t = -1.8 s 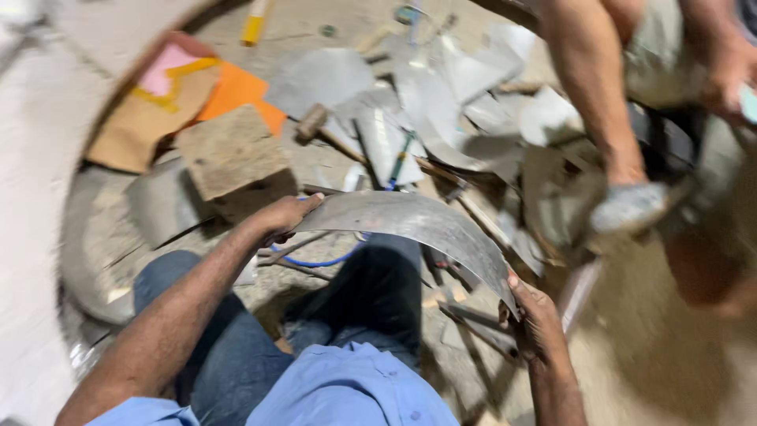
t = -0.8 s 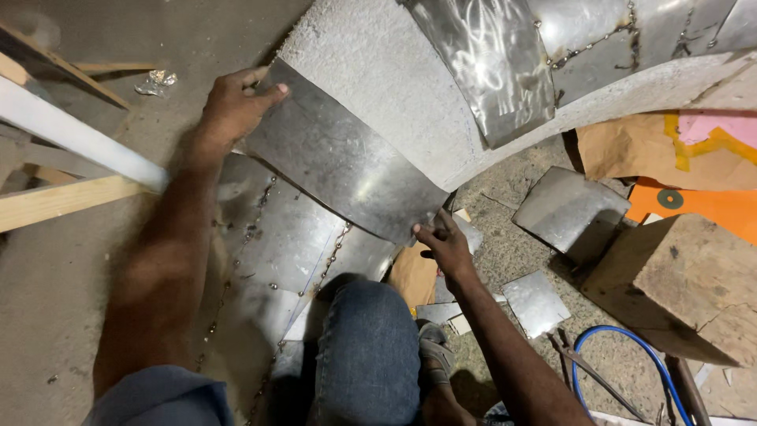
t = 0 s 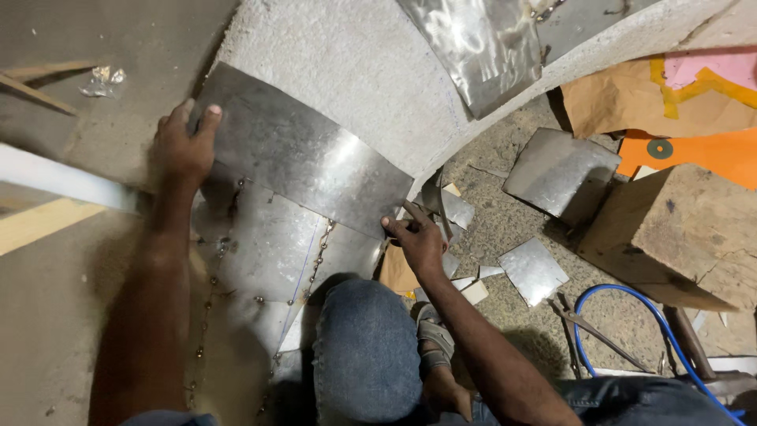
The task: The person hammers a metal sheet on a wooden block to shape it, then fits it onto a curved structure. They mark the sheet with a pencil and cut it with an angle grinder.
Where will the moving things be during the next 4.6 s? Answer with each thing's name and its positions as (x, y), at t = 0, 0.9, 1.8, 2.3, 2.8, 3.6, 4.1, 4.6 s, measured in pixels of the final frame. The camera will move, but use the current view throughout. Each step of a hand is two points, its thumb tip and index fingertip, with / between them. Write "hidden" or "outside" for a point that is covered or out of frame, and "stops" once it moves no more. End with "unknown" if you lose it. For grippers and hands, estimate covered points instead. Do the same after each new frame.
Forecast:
left hand: (217, 112)/(188, 100) (214, 104)/(191, 92) (222, 107)/(199, 86) (215, 112)/(191, 93) (210, 125)/(185, 104) (216, 121)/(186, 91) (318, 188)/(279, 103) (335, 194)/(275, 105)

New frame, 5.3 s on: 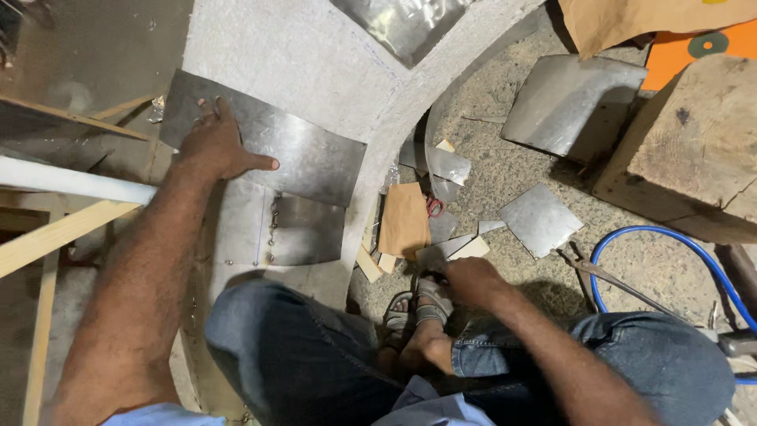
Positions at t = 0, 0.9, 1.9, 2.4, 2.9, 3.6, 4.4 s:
curved metal sheet strip: (266, 142) (266, 141) (259, 128) (259, 133) (260, 140) (261, 146) (264, 139)
left hand: (276, 171)/(215, 98) (295, 171)/(241, 103) (312, 155)/(269, 98) (304, 162)/(261, 107) (299, 162)/(258, 104) stops
right hand: (445, 294)/(443, 276) (453, 305)/(444, 285) (437, 287)/(434, 271) (367, 224)/(368, 208) (385, 319)/(385, 302) (415, 336)/(400, 320) (410, 332)/(401, 321)

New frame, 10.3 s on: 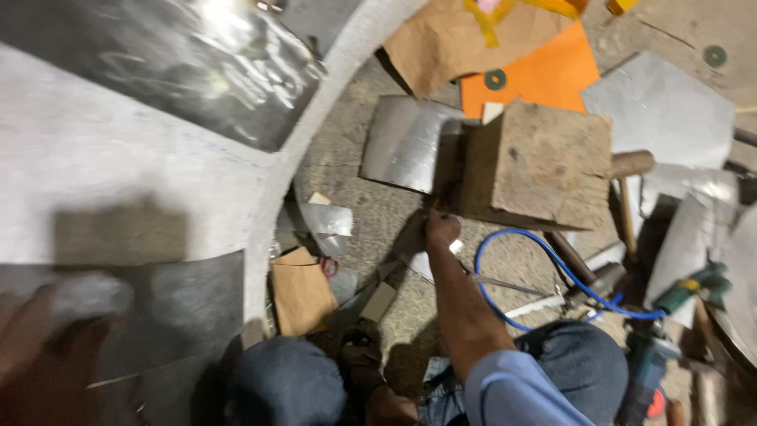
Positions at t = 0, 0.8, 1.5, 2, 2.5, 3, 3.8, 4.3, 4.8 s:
curved metal sheet strip: (95, 319) (30, 283) (61, 268) (71, 265) (63, 271) (53, 274) (48, 269) (38, 291) (25, 262)
orange pencil with blue end: hidden (392, 264) (265, 243) (269, 237) (266, 240) (262, 244) (335, 246) (385, 300) (350, 242)
left hand: (108, 328)/(49, 287) (47, 290)/(51, 260) outside outside outside (147, 317)/(18, 236) (97, 276)/(23, 231) (131, 313)/(3, 250) (145, 269)/(78, 239)
right hand: (431, 197)/(441, 212) (352, 266)/(338, 272) (248, 262)/(269, 265) (254, 261)/(265, 262) (249, 265)/(266, 265) (244, 269)/(259, 265) (311, 252)/(304, 266) (368, 313)/(374, 303) (336, 240)/(329, 237)

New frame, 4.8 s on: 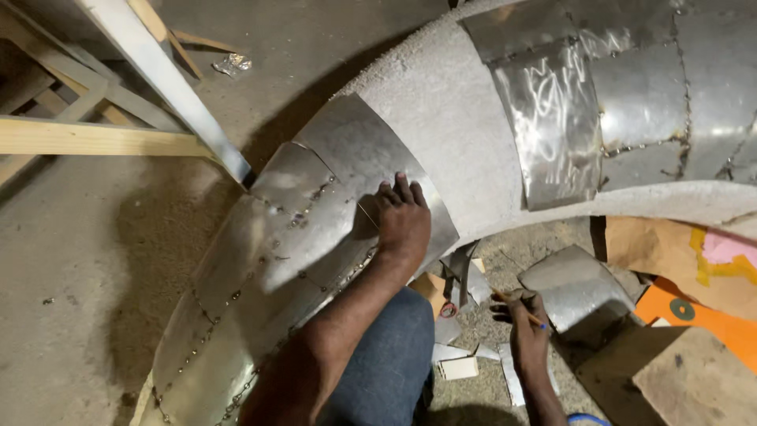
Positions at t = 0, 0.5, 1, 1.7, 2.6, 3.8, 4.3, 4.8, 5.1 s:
orange pencil with blue end: (520, 310) (467, 210) (394, 195) (381, 194) (381, 193) (381, 193) (381, 194) (381, 192) (381, 186)
left hand: (413, 218)/(410, 181) (419, 239)/(414, 207) (429, 243)/(424, 211) (430, 232)/(433, 216) (392, 223)/(404, 206) (428, 234)/(422, 213) stops
right hand: (515, 300)/(507, 295) (453, 207)/(459, 203) (387, 198)/(387, 187) (375, 199)/(374, 190) (376, 198)/(376, 187) (376, 197)/(377, 189) (374, 198)/(377, 190) (374, 195)/(376, 188) (375, 189)/(376, 181)

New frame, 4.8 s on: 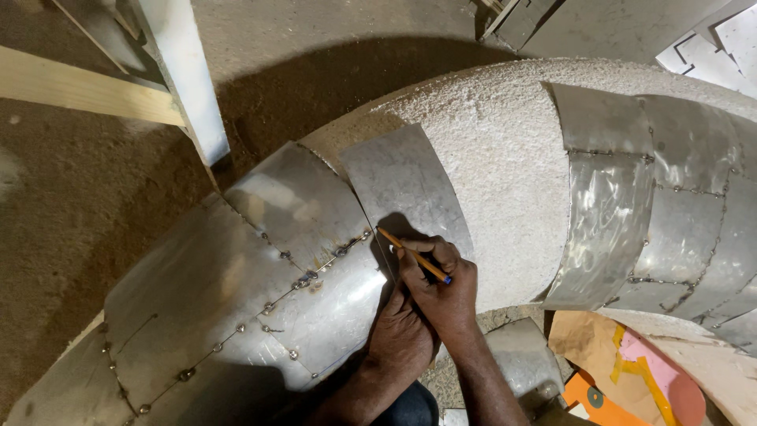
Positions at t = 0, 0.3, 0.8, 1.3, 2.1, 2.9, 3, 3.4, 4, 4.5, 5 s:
orange pencil with blue end: (414, 256) (419, 251) (437, 239) (458, 224) (493, 219) (485, 213) (484, 213) (478, 214) (482, 214) (471, 219) (481, 214)
left hand: (434, 310)/(437, 285) (432, 306)/(432, 281) (438, 322)/(435, 299) (444, 318)/(431, 295) (451, 315)/(449, 275) (456, 318)/(448, 285) (454, 317)/(448, 285) (452, 317)/(441, 288) (451, 316)/(440, 287) (445, 316)/(437, 294) (450, 314)/(443, 281)
right hand: (405, 257)/(409, 248) (411, 253)/(413, 242) (429, 239)/(428, 230) (450, 221)/(451, 215) (484, 215)/(484, 211) (477, 208)/(478, 207) (477, 208)/(478, 207) (471, 211)/(472, 210) (475, 209)/(476, 208) (464, 217)/(463, 218) (474, 210)/(473, 210)

